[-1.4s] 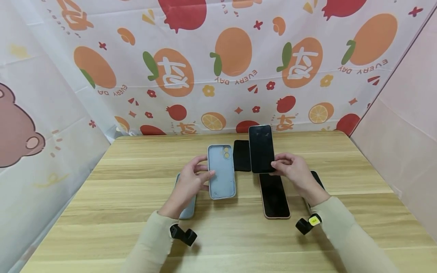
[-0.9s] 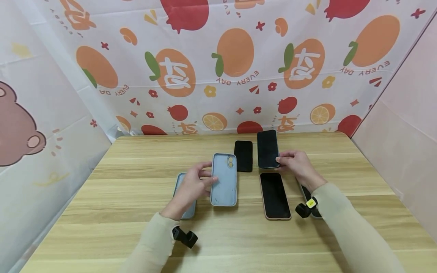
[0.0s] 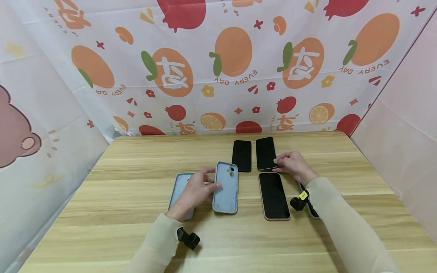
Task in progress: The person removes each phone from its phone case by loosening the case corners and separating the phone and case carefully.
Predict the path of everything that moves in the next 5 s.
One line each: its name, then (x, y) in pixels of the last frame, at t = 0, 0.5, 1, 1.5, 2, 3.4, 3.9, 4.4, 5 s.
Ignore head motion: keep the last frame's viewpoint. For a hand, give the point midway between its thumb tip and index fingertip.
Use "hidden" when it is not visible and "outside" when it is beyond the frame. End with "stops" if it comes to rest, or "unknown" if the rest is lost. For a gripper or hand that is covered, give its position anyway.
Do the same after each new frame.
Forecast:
left hand: (207, 177) (207, 180) (207, 184) (205, 183) (219, 175) (246, 186) (251, 190) (247, 186) (247, 184)
right hand: (264, 161) (264, 162) (265, 161) (268, 157) (271, 159) (266, 186) (267, 185) (266, 182) (268, 177)

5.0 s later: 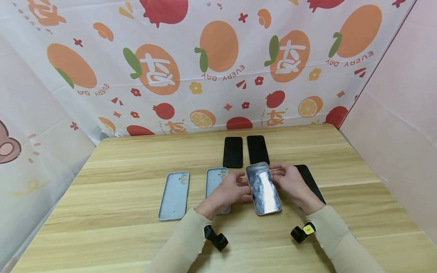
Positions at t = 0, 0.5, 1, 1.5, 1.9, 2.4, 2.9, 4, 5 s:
pink phone case: (264, 189) (259, 182) (255, 179) (254, 180) (254, 182) (253, 183) (253, 183) (253, 183) (249, 173)
black phone with dark blue edge: (264, 188) (259, 181) (255, 179) (254, 180) (254, 182) (253, 183) (253, 183) (253, 183) (249, 173)
left hand: (239, 181) (240, 178) (234, 173) (233, 173) (233, 174) (233, 174) (233, 173) (231, 173) (227, 166)
right hand: (259, 172) (257, 166) (256, 164) (254, 158) (253, 158) (253, 157) (254, 155) (253, 155) (249, 177)

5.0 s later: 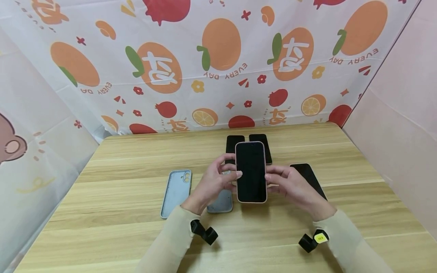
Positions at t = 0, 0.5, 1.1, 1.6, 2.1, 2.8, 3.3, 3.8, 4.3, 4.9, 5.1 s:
black phone with dark blue edge: (251, 172) (249, 170) (249, 169) (248, 168) (247, 167) (247, 167) (249, 168) (251, 169) (253, 170) (265, 164) (273, 156)
right hand: (251, 176) (252, 188) (252, 187) (253, 187) (249, 188) (254, 185) (251, 183) (252, 184) (254, 183) (266, 176) (274, 168)

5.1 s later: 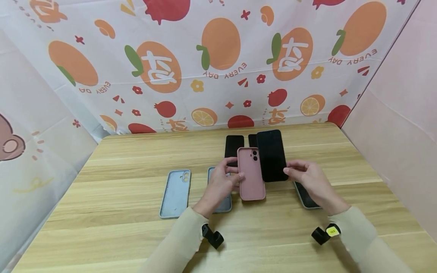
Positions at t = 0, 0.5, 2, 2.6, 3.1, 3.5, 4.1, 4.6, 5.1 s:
pink phone case: (251, 174) (257, 183) (259, 192) (260, 191) (260, 190) (261, 185) stops
black phone with dark blue edge: (272, 155) (285, 144) (289, 146) stops
black smartphone: (307, 191) (307, 191) (307, 191) (307, 191) (307, 191) (307, 191) (307, 191) (307, 191) (310, 182)
left hand: (230, 166) (238, 171) (241, 184) (241, 184) (239, 181) (242, 175) (272, 175) (288, 184) (290, 183)
right hand: (274, 168) (285, 152) (289, 153) (290, 154) (291, 153) (294, 153) (298, 157) (303, 162) (302, 172)

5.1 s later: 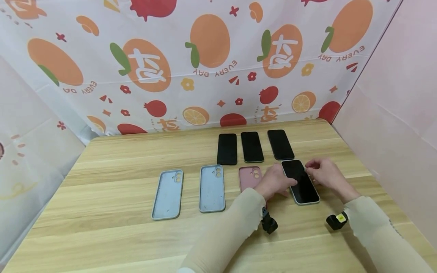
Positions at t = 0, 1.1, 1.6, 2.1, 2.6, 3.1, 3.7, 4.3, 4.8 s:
whitish phone case: (300, 182) (300, 180) (300, 178) (299, 176) (293, 174) (285, 174) (282, 177) stops
black smartphone: (300, 182) (300, 180) (300, 178) (299, 176) (293, 174) (285, 174) (282, 177) stops
left hand: (283, 180) (284, 175) (281, 173) (280, 170) (274, 168) (265, 166) (260, 168) (256, 167) (256, 166)
right hand: (295, 169) (294, 169) (294, 162) (295, 156) (293, 152) (284, 151) stops

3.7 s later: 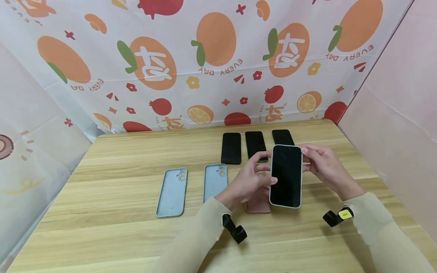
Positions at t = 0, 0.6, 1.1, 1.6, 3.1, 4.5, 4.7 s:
whitish phone case: (286, 177) (283, 176) (283, 175) (281, 174) (274, 160) stops
black smartphone: (286, 177) (283, 176) (283, 175) (281, 174) (274, 160) stops
left hand: (264, 167) (261, 166) (260, 165) (259, 164) (250, 152) stops
right hand: (286, 150) (285, 149) (286, 150) (283, 147) (275, 178) stops

